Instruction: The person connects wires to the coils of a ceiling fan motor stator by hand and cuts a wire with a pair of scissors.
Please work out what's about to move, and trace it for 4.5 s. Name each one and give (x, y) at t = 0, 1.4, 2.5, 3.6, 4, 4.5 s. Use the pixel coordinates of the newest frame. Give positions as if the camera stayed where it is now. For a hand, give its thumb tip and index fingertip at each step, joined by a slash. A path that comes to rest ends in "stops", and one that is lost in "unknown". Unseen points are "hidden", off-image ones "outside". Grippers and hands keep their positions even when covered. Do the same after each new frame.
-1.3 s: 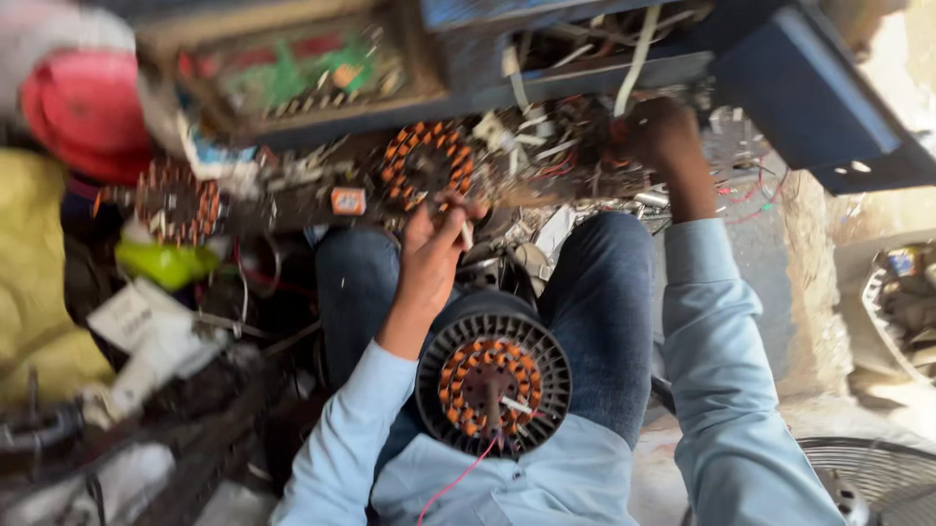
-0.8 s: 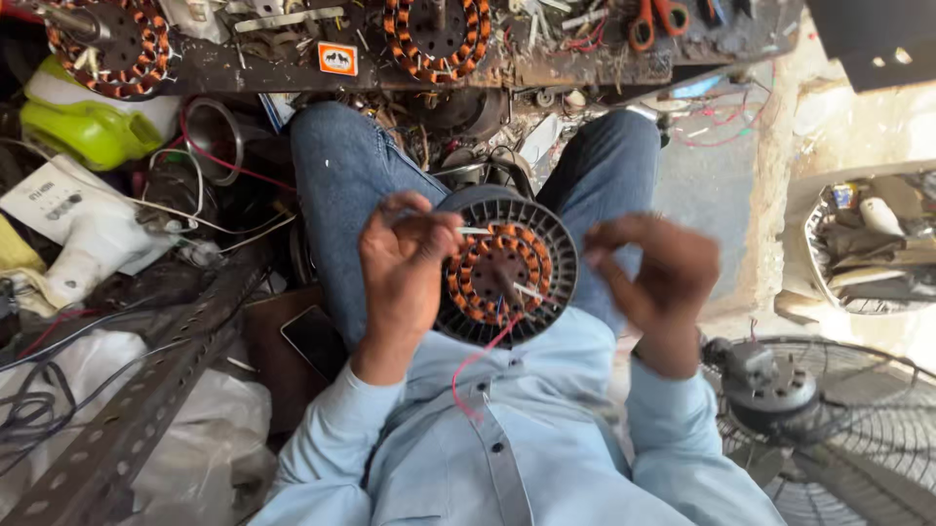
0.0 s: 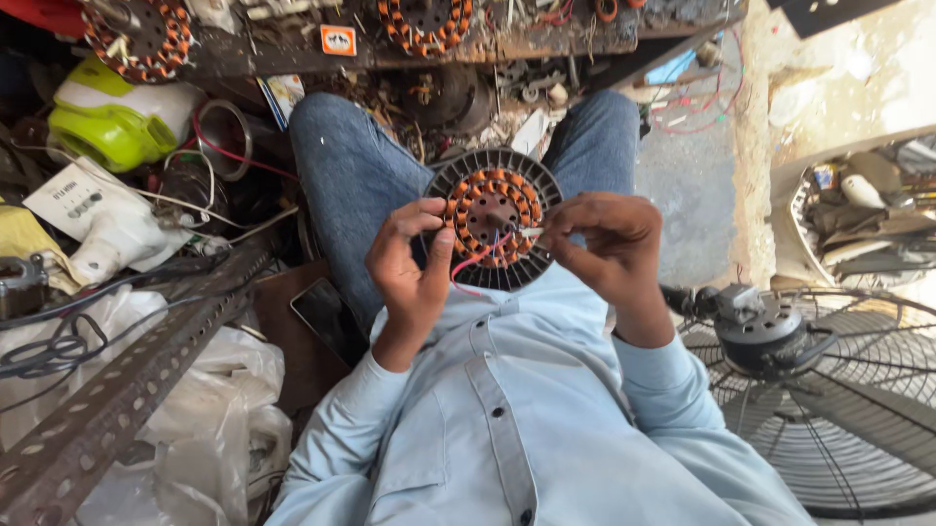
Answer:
left hand: (456, 235)/(446, 225) (523, 239)/(522, 230) (523, 239)/(524, 229) (526, 230)/(523, 223) (520, 229)/(521, 222) (503, 218)/(498, 217)

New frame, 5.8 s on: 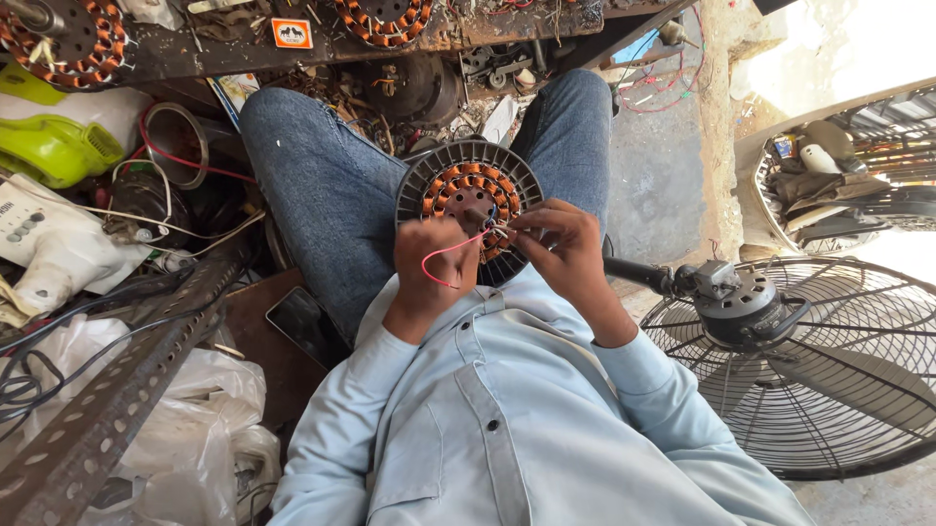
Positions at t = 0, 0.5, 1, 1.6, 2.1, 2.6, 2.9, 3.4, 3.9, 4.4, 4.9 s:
short white insulating sleeve: hidden hidden hidden hidden (551, 160) (534, 235) (526, 237) (527, 239) (522, 238) (521, 233) hidden
left hand: (484, 237)/(485, 228) (489, 231)/(498, 217) (495, 248)/(495, 239) (488, 256)/(496, 239) (505, 244)/(508, 233) (507, 243)/(515, 231) (504, 242)/(514, 230) (501, 241)/(511, 229) stops
right hand: (516, 237)/(514, 225) (508, 241)/(511, 234) (543, 137)/(547, 135) (471, 2)/(485, 8) (567, 167)/(569, 166) (538, 247)/(542, 242) (536, 252)/(535, 242) (540, 247)/(537, 239) (535, 246)/(531, 238) (532, 243)/(530, 238) (525, 239)/(522, 232)

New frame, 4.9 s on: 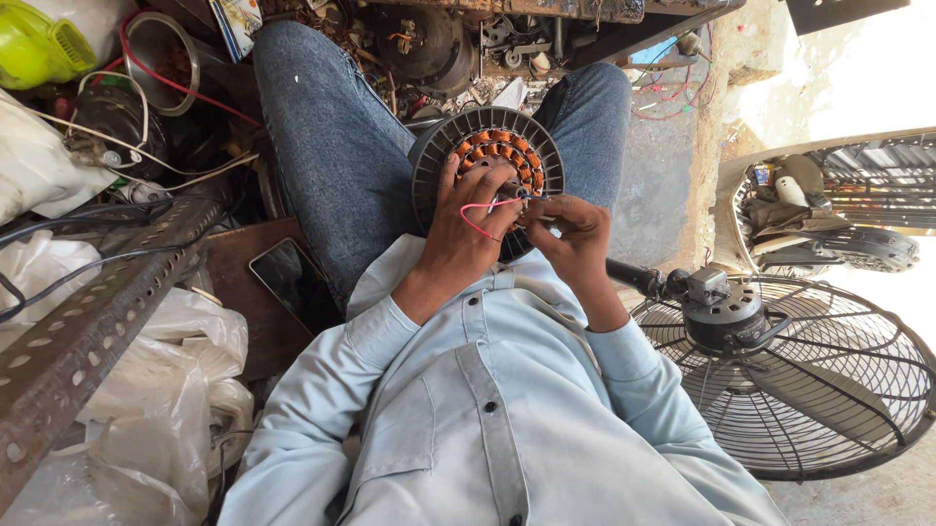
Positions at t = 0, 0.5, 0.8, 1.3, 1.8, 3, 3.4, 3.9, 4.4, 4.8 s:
left hand: (511, 214)/(517, 203) (508, 212)/(510, 203) (506, 211)/(510, 201) (500, 210)/(506, 199) (499, 206)/(506, 193) (502, 202)/(507, 179) (522, 223)/(531, 204) (497, 232)/(510, 222) (532, 231)/(536, 218) (512, 222)/(516, 209)
right hand: (530, 222)/(530, 213) (535, 221)/(534, 212) (523, 219)/(518, 205) (519, 216)/(519, 202) (517, 213)/(533, 190) (530, 212)/(537, 198) (527, 226)/(537, 214) (550, 229)/(557, 211) (544, 218)/(543, 211) (545, 204)/(550, 199)

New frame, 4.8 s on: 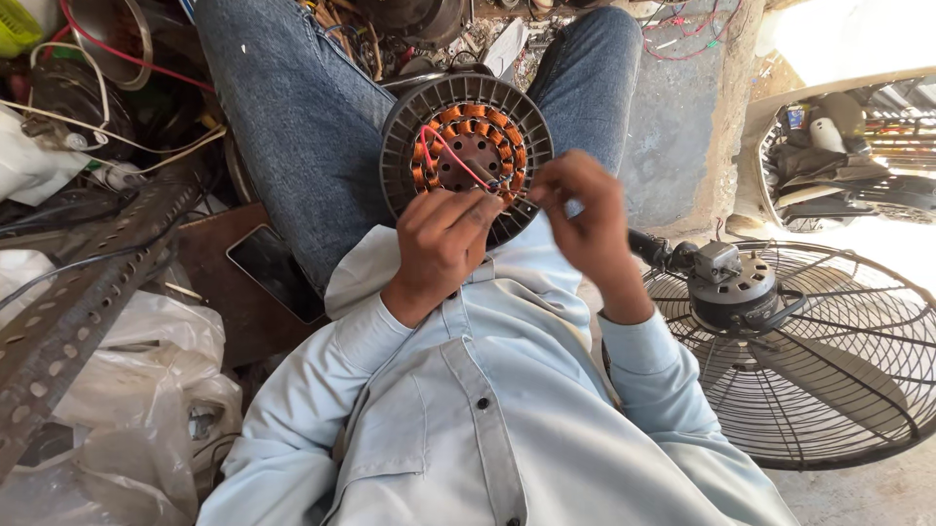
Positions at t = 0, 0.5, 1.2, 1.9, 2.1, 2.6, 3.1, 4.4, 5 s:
right hand: (530, 188)/(535, 183) (518, 192)/(516, 180) (515, 200)/(515, 196) (524, 185)/(525, 176) (524, 202)/(514, 175) (523, 209)/(523, 190) (528, 207)/(522, 193) (522, 211)/(526, 187) (513, 202)/(511, 194)

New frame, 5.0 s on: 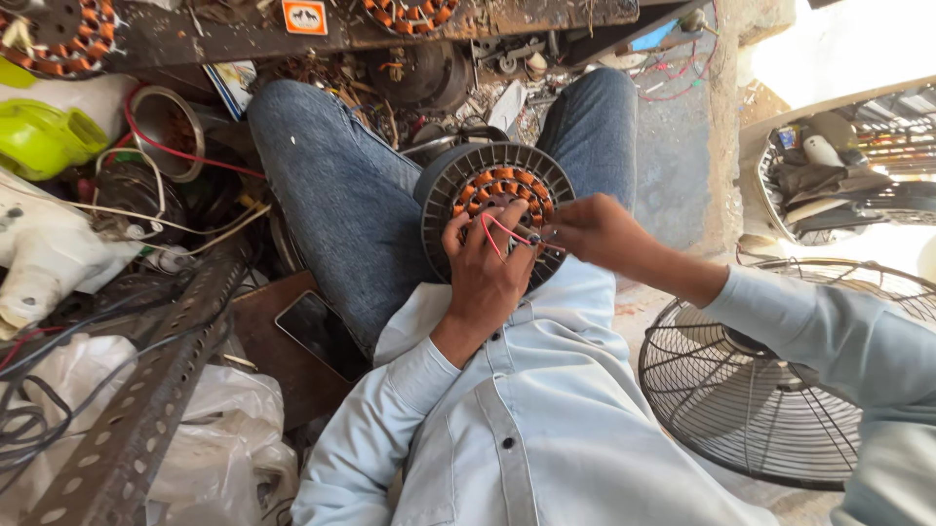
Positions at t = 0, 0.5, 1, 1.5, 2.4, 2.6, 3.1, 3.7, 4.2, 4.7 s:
left hand: (539, 248)/(532, 244) (535, 248)/(533, 232) (540, 243)/(537, 233) (542, 241)/(542, 224) (533, 235)/(534, 223) (541, 240)/(540, 230) (534, 240)/(538, 229) (532, 240)/(537, 228) (536, 235)/(532, 235) (524, 250)/(525, 235)
right hand: (549, 239)/(545, 232) (550, 234)/(551, 245) (559, 244)/(560, 250) (571, 249)/(571, 240) (556, 240)/(552, 237) (558, 239)/(560, 227) (562, 223)/(552, 222) (543, 239)/(547, 232) (539, 238)/(541, 227) (549, 240)/(549, 223)

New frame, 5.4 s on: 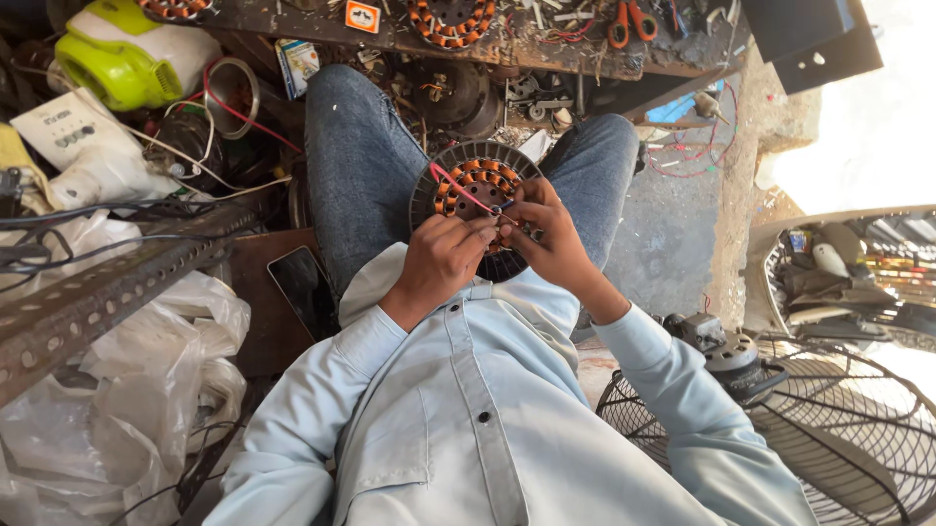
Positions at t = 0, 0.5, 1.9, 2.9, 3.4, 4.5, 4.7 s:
left hand: (485, 238)/(491, 231) (490, 241)/(497, 223) (488, 228)/(494, 218) (491, 230)/(498, 221) (492, 228)/(496, 222) (465, 225)/(476, 222) (468, 227)/(479, 220)
right hand: (503, 231)/(504, 217) (519, 222)/(515, 212) (504, 234)/(507, 219) (501, 233)/(501, 218) stops

